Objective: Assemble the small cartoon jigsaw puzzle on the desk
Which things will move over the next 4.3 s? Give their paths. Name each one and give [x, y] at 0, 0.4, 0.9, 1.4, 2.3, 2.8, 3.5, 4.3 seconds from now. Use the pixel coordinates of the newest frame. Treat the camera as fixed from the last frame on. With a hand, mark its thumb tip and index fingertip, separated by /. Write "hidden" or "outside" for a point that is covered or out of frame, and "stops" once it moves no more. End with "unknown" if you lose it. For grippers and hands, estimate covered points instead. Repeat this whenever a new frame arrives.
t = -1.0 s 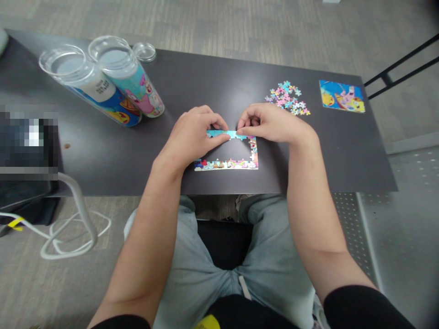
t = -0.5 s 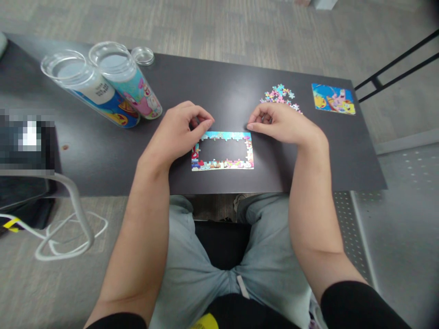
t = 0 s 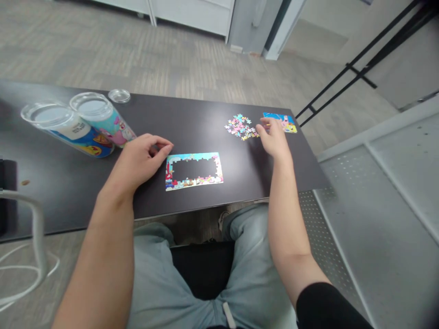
pile of loose puzzle pieces: [241, 126] [238, 126] [221, 124] [188, 133] [194, 131] stops
pink and white puzzle piece: hidden hidden hidden hidden hidden [213, 146] [215, 141] [207, 160]
left hand: [169, 148]/[170, 150] [172, 147]/[172, 149] [175, 147]/[175, 150] [175, 147]/[177, 150] [177, 150]/[180, 153] stops
right hand: [255, 129]/[256, 121] [224, 136]/[246, 114] [208, 136]/[218, 116] [182, 127]/[182, 113] [205, 152]/[202, 152] [219, 146]/[214, 145] [218, 146]/[216, 144] [200, 163]/[206, 156]

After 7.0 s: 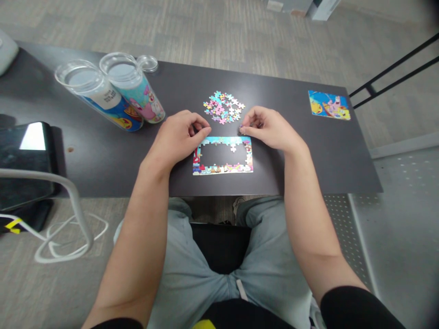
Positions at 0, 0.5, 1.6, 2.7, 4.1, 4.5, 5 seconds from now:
turquoise puzzle piece: hidden hidden [223, 119] [216, 133] [208, 147] stops
left hand: [207, 132]/[208, 132] [207, 132]/[208, 132] [218, 134]/[221, 122] [199, 122]/[203, 122] [201, 129]/[203, 126] [204, 133]/[204, 128] [211, 144]/[207, 130]
right hand: [238, 133]/[244, 127] [229, 136]/[236, 130] [230, 124]/[220, 114] [218, 135]/[217, 132] [212, 152]/[214, 151] [223, 139]/[225, 141] [246, 105]/[245, 104]

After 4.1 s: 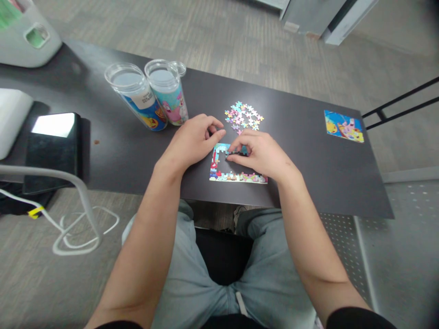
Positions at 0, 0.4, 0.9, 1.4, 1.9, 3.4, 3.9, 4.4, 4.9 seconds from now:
pale blue puzzle piece: hidden hidden hidden [251, 110] [240, 126] [223, 153] stops
left hand: [220, 135]/[222, 132] [222, 139]/[222, 134] [227, 150]/[224, 136] [226, 139]/[223, 136] [218, 134]/[221, 136] [221, 152]/[220, 141] [222, 151]/[220, 140] [220, 139]/[217, 138] [214, 133]/[210, 140]
right hand: [228, 158]/[230, 157] [241, 147]/[243, 149] [265, 117]/[264, 115] [251, 115]/[251, 113] [238, 132]/[241, 128] [226, 153]/[225, 143] [270, 116]/[269, 111] [263, 111]/[258, 111] [260, 119]/[256, 115]

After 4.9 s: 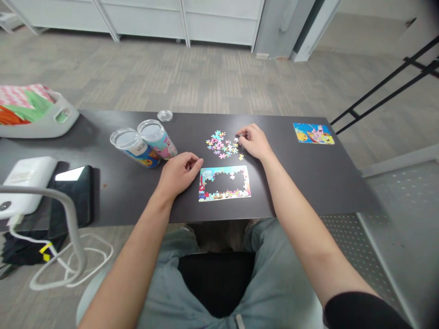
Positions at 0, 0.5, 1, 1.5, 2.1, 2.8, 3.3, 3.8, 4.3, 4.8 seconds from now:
pink and lilac puzzle piece: [237, 139] [238, 140] [241, 136] [244, 168] [245, 171] [245, 173] [246, 172] [241, 142] [230, 141] [230, 141]
left hand: [201, 161]/[199, 167] [200, 163]/[202, 169] [206, 164]/[206, 166] [220, 169]/[222, 166] [237, 183]/[239, 176] [239, 183]/[240, 179] [235, 175]/[234, 175] [226, 165]/[224, 170] [211, 162]/[212, 165] [218, 162]/[216, 164]
right hand: [241, 141]/[237, 138] [240, 141]/[242, 140] [242, 139]/[243, 133] [240, 171]/[246, 165] [241, 178]/[247, 170] [242, 181]/[246, 172] [243, 180]/[247, 169] [244, 150]/[243, 147] [234, 151]/[232, 149] [227, 155]/[230, 149]

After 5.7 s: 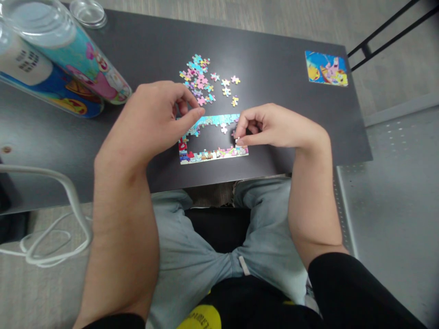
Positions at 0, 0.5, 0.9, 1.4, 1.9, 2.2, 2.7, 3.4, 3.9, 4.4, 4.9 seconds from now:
pale multicolored puzzle piece: [237, 138] [235, 135] [235, 132] [237, 123] [243, 85] [231, 87] hidden hidden hidden hidden hidden
light pink puzzle piece: hidden hidden hidden hidden hidden hidden hidden hidden [206, 88] [205, 89] [214, 83]
left hand: [202, 114]/[196, 116] [206, 120]/[203, 119] [211, 120]/[208, 121] [209, 120]/[208, 120] [198, 113]/[196, 115] [189, 111]/[189, 114] [185, 120]/[185, 120] [187, 120]/[186, 118] [199, 107]/[198, 103] [196, 96]/[198, 90] [194, 97]/[200, 93]
right hand: [232, 150]/[239, 142] [227, 144]/[239, 133] [227, 141]/[240, 131] [229, 132]/[243, 123] [245, 93]/[244, 90] [234, 93]/[231, 92] [214, 83]/[201, 70] [208, 88]/[204, 84] [213, 91]/[210, 90] [212, 93]/[212, 93] [227, 93]/[216, 88]

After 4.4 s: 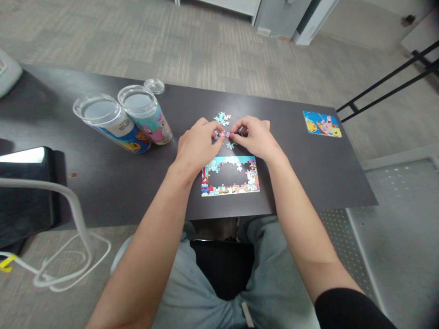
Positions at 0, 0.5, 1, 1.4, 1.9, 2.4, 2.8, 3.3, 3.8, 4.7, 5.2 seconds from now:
light pink puzzle piece: [227, 134] [235, 131] [249, 130] [250, 129] [250, 129] hidden hidden hidden hidden hidden hidden
left hand: [220, 139]/[221, 134] [218, 139]/[222, 136] [225, 141]/[227, 141] [222, 140]/[226, 137] [203, 134]/[209, 134] [202, 145]/[209, 144] [207, 146]/[209, 144] [207, 146]/[209, 144] [202, 143]/[212, 142] [204, 130]/[213, 124] [206, 132]/[213, 130]
right hand: [232, 136]/[232, 137] [244, 138]/[236, 134] [253, 133]/[252, 132] [257, 135]/[256, 133] [251, 138]/[244, 132] [221, 138]/[214, 126] [229, 141]/[225, 135] [238, 138]/[234, 130] [249, 130]/[237, 125] [256, 144]/[249, 132] [245, 143]/[242, 129]

